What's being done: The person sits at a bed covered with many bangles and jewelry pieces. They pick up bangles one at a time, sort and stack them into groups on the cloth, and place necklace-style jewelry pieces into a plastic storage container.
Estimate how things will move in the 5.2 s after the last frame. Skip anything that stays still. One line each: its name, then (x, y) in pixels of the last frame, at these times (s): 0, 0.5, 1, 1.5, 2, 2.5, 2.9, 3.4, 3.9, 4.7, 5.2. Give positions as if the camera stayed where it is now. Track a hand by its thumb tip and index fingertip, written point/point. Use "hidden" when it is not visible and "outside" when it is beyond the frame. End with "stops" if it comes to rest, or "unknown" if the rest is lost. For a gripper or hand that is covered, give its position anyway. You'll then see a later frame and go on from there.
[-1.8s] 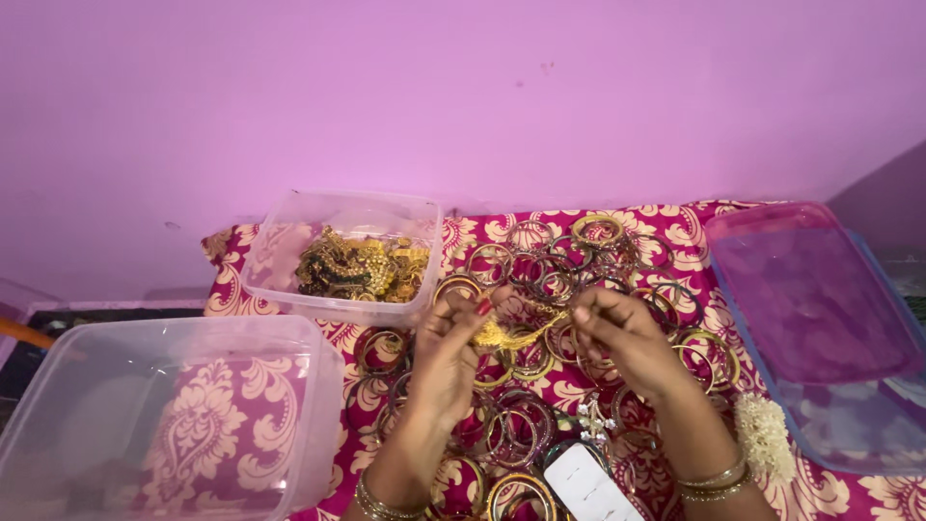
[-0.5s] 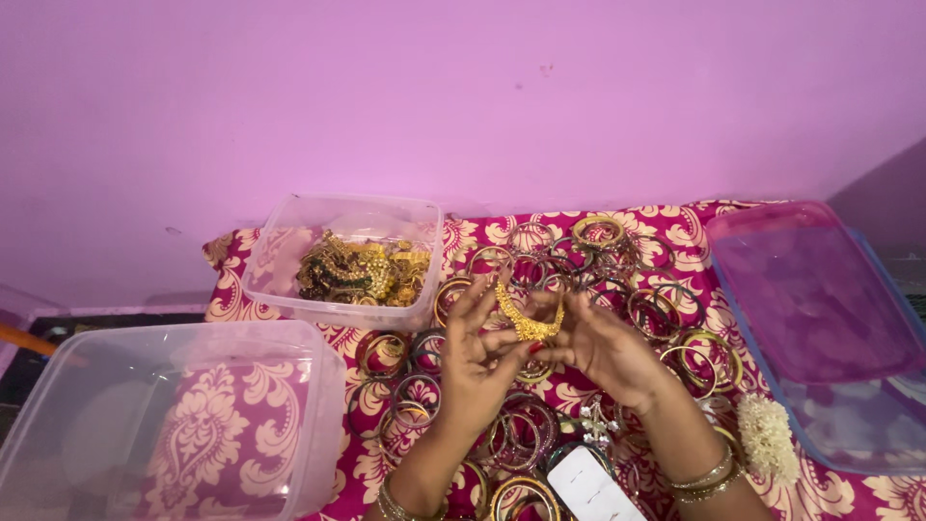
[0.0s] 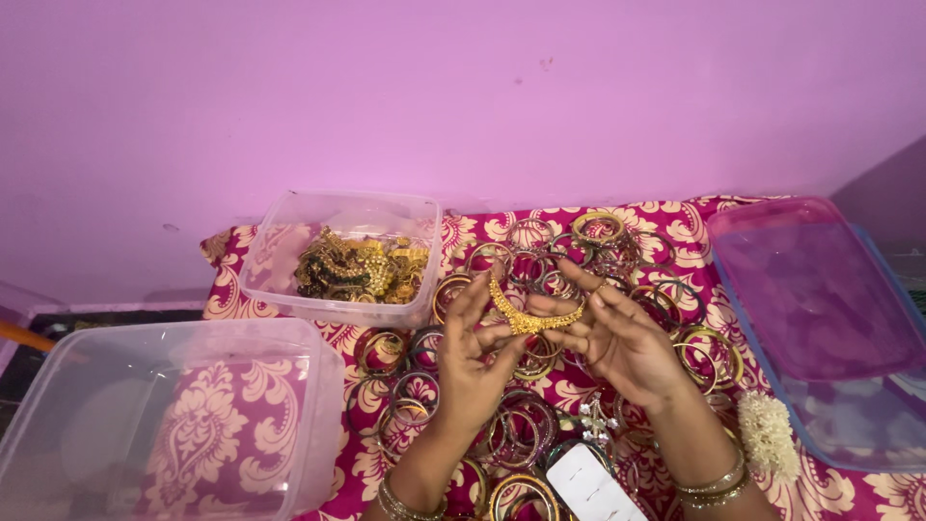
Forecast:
gold necklace: (527, 323) (537, 328) (539, 330) (541, 330) (542, 334) (540, 341) (560, 334) (555, 328) (544, 364) (546, 375) (528, 332)
left hand: (521, 338)/(477, 276) (534, 348)/(491, 282) (539, 351)/(504, 297) (538, 346)/(502, 293) (541, 343)/(485, 274) (547, 353)/(482, 267) (542, 361)/(477, 263) (498, 324)/(507, 304) (501, 312)/(513, 298) (495, 326)/(510, 306) (503, 325)/(509, 307)
right hand: (594, 294)/(559, 265) (604, 286)/(568, 258) (606, 284)/(570, 257) (591, 293)/(560, 266) (580, 304)/(549, 278) (562, 328)/(543, 287) (576, 342)/(561, 275) (585, 318)/(565, 273) (585, 298)/(529, 314) (599, 305)/(556, 333) (560, 326)/(541, 304)

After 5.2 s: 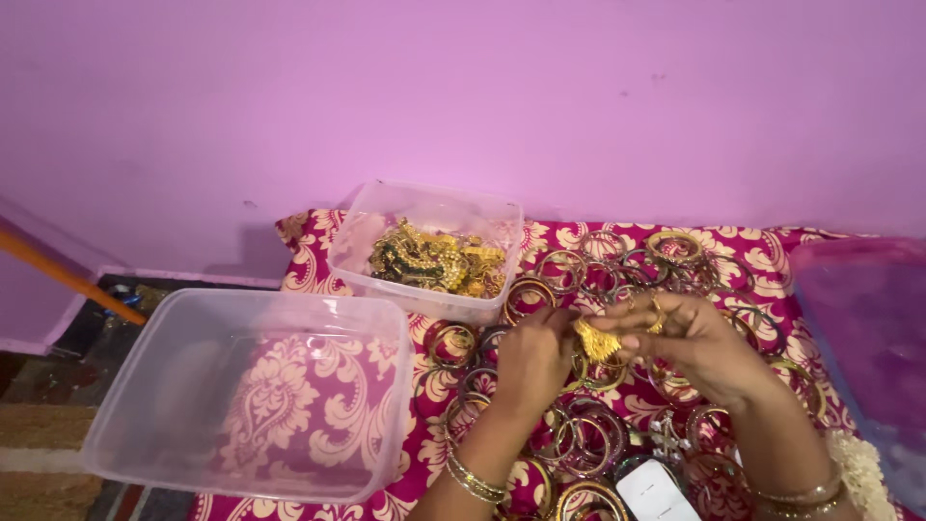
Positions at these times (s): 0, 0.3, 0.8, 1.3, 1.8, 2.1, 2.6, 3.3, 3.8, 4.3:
gold necklace: (598, 343) (525, 274) (442, 255) (468, 262) stops
white stone drop earring: hidden hidden hidden hidden hidden hidden hidden (615, 323) (607, 326) (578, 327)
left hand: (568, 333)/(576, 316) (564, 331)/(567, 321) (559, 334)/(557, 317) (561, 333)/(556, 322) (564, 332)/(564, 319) (582, 334)/(587, 313) (563, 327)/(571, 314) (591, 355)/(594, 339) (591, 354)/(594, 315) (589, 350)/(579, 343)
right hand: (629, 341)/(611, 316) (549, 266)/(535, 247) (440, 247)/(423, 239) (486, 257)/(482, 236) (595, 258)/(594, 248) (667, 306)/(664, 295) (628, 334)/(632, 317) (626, 323)/(622, 317) (614, 344)/(619, 342) (622, 352)/(617, 353)

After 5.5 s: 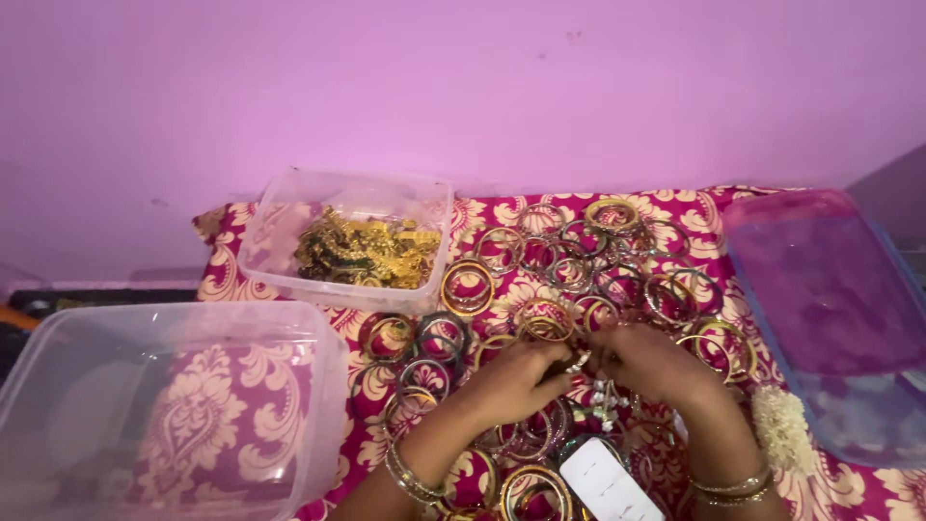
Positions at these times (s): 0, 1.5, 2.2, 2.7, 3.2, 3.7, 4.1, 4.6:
round gold ornament with green stone: hidden hidden hidden (540, 326) (535, 319) (528, 306) (520, 278) (434, 235)
left hand: (575, 382)/(570, 360) (548, 355)/(533, 326) (400, 320)/(401, 322) (525, 326)/(529, 317) (517, 321)/(523, 312) (516, 314)/(520, 308) (498, 300)/(506, 299) (508, 314)/(500, 296)
right hand: (600, 367)/(583, 349) (604, 382)/(612, 364) (593, 377)/(606, 365) (555, 333)/(556, 305) (537, 331)/(525, 295) (537, 314)/(531, 305) (534, 260)/(519, 266) (436, 230)/(433, 223)

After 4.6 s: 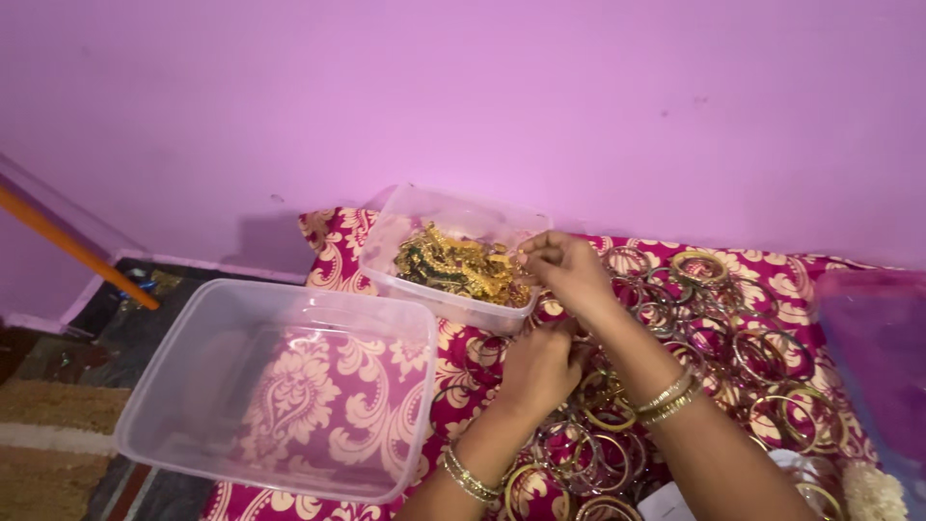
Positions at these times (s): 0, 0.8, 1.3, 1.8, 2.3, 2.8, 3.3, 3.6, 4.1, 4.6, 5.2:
white stone drop earring: (689, 439) (689, 439) (689, 439) (689, 439) (689, 439) (689, 439) (689, 439) (685, 429) (695, 430) (686, 419) (664, 388)
left hand: (584, 350)/(577, 331) (567, 344)/(556, 323) (562, 339)/(547, 328) (570, 347)/(563, 332) (566, 349)/(562, 333) (560, 334)/(551, 324) (572, 347)/(565, 336) (590, 371)/(589, 363) (592, 416)/(593, 387) (586, 410)/(581, 383) (602, 375)/(603, 377)
right hand: (524, 260)/(522, 252) (534, 293)/(539, 285) (664, 382)/(661, 372) (684, 431)/(691, 406) (653, 426)/(650, 388) (659, 432)/(658, 400) (670, 440)/(652, 414) (670, 445)/(659, 423) (668, 410)/(672, 403) (658, 398)/(665, 385) (641, 367)/(633, 363)

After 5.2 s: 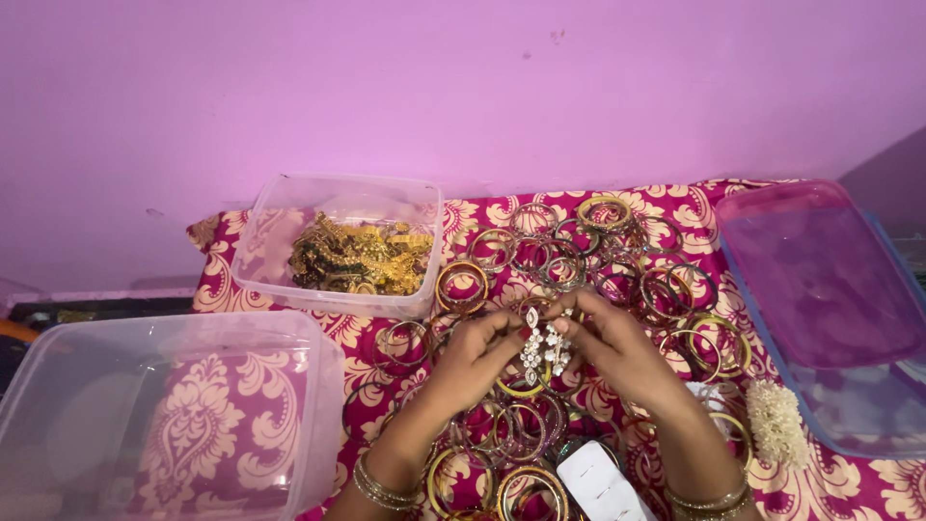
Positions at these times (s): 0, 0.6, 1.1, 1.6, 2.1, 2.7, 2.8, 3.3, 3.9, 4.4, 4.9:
white stone drop earring: (532, 349) (533, 345) (552, 323) (542, 334) (492, 329) (392, 235) (389, 236) (373, 241) stops
white stone drop earring: (557, 349) (545, 360) (555, 345) (539, 356) (483, 353) (380, 243) hidden hidden hidden hidden hidden
left hand: (522, 338)/(525, 338) (518, 332)/(519, 340) (473, 300)/(484, 293) (399, 270)/(393, 256) (389, 263)/(386, 259) (376, 269)/(375, 252) (375, 269)/(371, 251) (398, 264)/(385, 258) (400, 264)/(386, 265) (456, 284)/(426, 248) (457, 293)/(424, 248)
right hand: (555, 324)/(550, 320) (541, 334)/(535, 324) (563, 323)/(559, 316) (551, 330)/(548, 322) (500, 326)/(501, 323) (391, 225)/(398, 214) (394, 227)/(402, 213) (583, 231)/(565, 214) (531, 198)/(537, 166) (559, 293)/(569, 260) (603, 299)/(609, 266)

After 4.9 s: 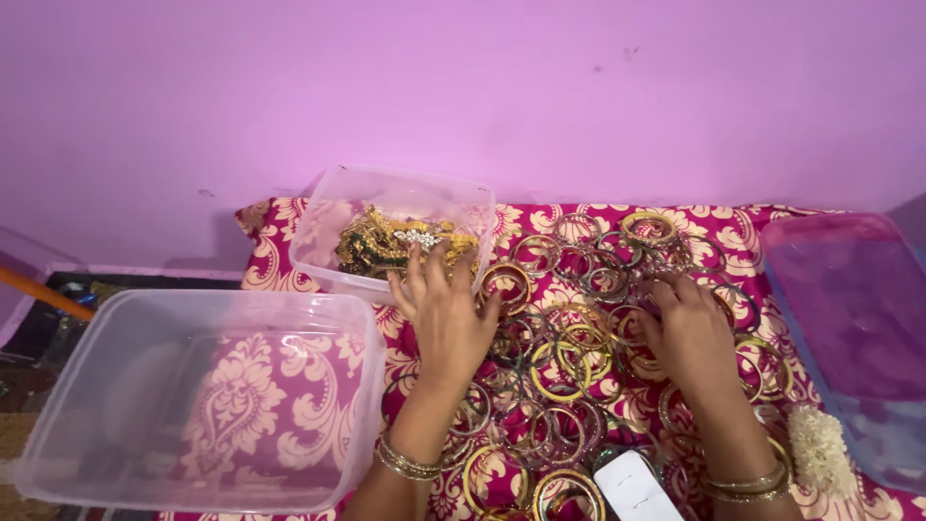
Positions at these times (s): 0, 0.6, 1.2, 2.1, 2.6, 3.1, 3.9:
left hand: (498, 297)/(470, 250) (505, 302)/(473, 248) (528, 317)/(528, 294) (518, 338)/(520, 308) (522, 341)/(523, 309) (518, 338)/(521, 309) (508, 324)/(520, 303)
right hand: (640, 315)/(648, 283) (676, 314)/(695, 288) (649, 324)/(665, 298) (736, 368)/(735, 351) (811, 457)/(825, 433) (885, 481)/(886, 464) outside

